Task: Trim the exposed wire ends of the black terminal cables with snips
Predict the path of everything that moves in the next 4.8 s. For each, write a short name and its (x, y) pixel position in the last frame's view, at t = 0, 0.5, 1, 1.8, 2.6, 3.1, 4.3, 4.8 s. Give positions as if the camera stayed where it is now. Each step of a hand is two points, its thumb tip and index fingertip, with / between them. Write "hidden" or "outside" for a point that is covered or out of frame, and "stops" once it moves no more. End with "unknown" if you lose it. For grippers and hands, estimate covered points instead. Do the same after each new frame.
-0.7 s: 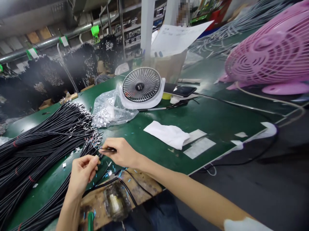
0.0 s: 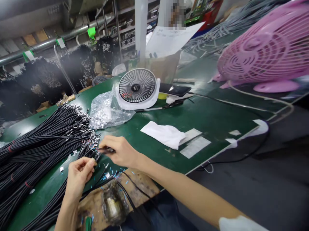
black thread snips: (106, 150) (109, 152) (108, 150) (101, 154) (109, 147) stops
left hand: (96, 160)/(94, 167) (96, 160)/(93, 166) (95, 160)/(94, 170) (98, 158)/(96, 166) (97, 159)/(97, 167) (92, 159)/(92, 166) (100, 157)/(95, 167) (94, 155)/(96, 159)
right hand: (102, 147)/(102, 150) (102, 153)/(105, 157) (112, 143)/(105, 148) (105, 147)/(103, 152) (96, 151)/(103, 157) (100, 148)/(101, 152) (103, 151)/(106, 154) (101, 148)/(100, 150)

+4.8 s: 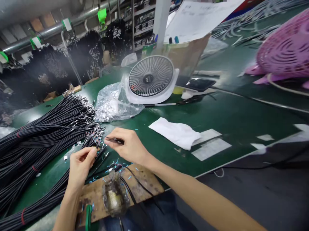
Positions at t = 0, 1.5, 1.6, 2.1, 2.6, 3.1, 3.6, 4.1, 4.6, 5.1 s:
black thread snips: (115, 141) (114, 145) (114, 146) (115, 139) (113, 140) (120, 150) (122, 157) (114, 143) (113, 147) (112, 145)
black terminal cable: (94, 152) (96, 154) (96, 154) (96, 150) (98, 152) (100, 161) hidden hidden hidden hidden
left hand: (97, 148)/(99, 152) (100, 152)/(101, 151) (100, 153)/(101, 152) (97, 149)/(96, 145) (102, 152)/(98, 151) (106, 163)/(105, 162) (97, 151)/(97, 143) (101, 154)/(100, 156) (100, 156)/(100, 155) (99, 156)/(99, 152)
right hand: (105, 141)/(104, 143) (107, 146)/(101, 147) (108, 146)/(103, 148) (104, 142)/(100, 139) (104, 151)/(103, 149) (120, 154)/(118, 155) (127, 157)/(122, 160) (102, 150)/(101, 151) (104, 152)/(102, 156) (103, 147)/(100, 143)

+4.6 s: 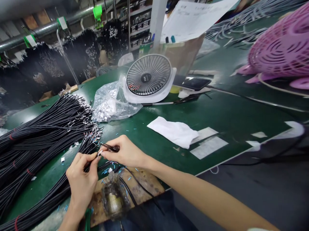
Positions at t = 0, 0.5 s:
right hand: (102, 154)/(101, 158) (101, 148)/(98, 143)

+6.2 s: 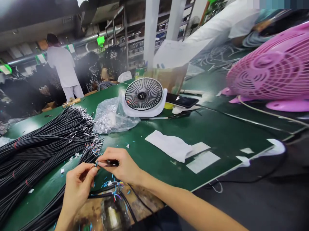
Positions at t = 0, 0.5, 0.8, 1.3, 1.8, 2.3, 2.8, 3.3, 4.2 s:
black thread snips: (109, 162) (110, 164) (109, 155) (112, 167) (108, 170) (108, 170) (109, 169) (110, 170) (108, 161)
black terminal cable: (91, 169) (93, 170) (93, 169) (92, 171) (88, 175) (89, 175) (87, 175) (88, 175) (92, 176)
left hand: (98, 168)/(100, 172) (99, 170)/(100, 165) (97, 168)/(99, 166) (94, 168)/(97, 169) (92, 173)/(95, 171) (93, 173)/(95, 171) (92, 174)/(93, 174) (92, 173)/(98, 176) (99, 176)/(99, 183)
right hand: (99, 163)/(96, 167) (102, 166)/(100, 169) (98, 162)/(102, 167) (97, 173)/(99, 175) (98, 169)/(95, 174) (98, 169)/(97, 178) (99, 167)/(96, 172) (99, 167)/(98, 172) (99, 168)/(105, 177)

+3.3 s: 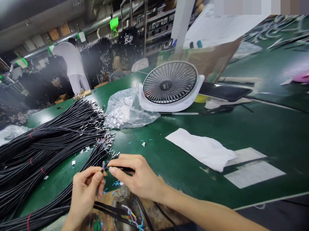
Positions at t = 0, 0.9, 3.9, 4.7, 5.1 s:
black thread snips: (123, 169) (120, 162) (144, 147) stops
white tape strip: outside outside hidden (114, 152) (111, 152)
left hand: (103, 171)/(109, 174) (111, 175)/(110, 181) (108, 162)/(103, 156) (118, 156)/(111, 146) (111, 158)/(101, 148)
right hand: (111, 167)/(109, 171) (110, 168)/(118, 177) unknown

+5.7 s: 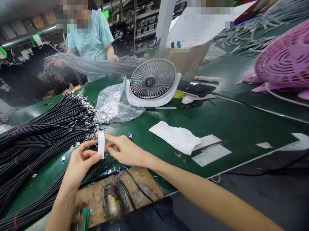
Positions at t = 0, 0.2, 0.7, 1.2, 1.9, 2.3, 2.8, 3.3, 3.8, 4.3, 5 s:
white tape strip: (101, 144) (103, 148) (94, 143) (99, 145) (99, 144) (104, 147) (108, 149) (105, 149) (100, 154) (106, 154) (105, 149)
left hand: (104, 154)/(99, 144) (101, 154)/(102, 155) (99, 149)/(94, 139) (104, 151)/(98, 142) (104, 151)/(97, 141) (104, 150)/(98, 147) (107, 152)/(110, 148) (103, 154)/(103, 140) (91, 147)/(97, 144) (95, 150)/(101, 147) (109, 154)/(109, 161)
right hand: (111, 149)/(95, 136) (114, 149)/(102, 146) (112, 156)/(96, 145) (109, 160)/(93, 146) (109, 159)/(93, 147) (103, 146)/(106, 153) (108, 140)/(106, 154) (108, 151)/(99, 155) (105, 164)/(105, 163) (113, 154)/(112, 161) (115, 157)/(100, 150)

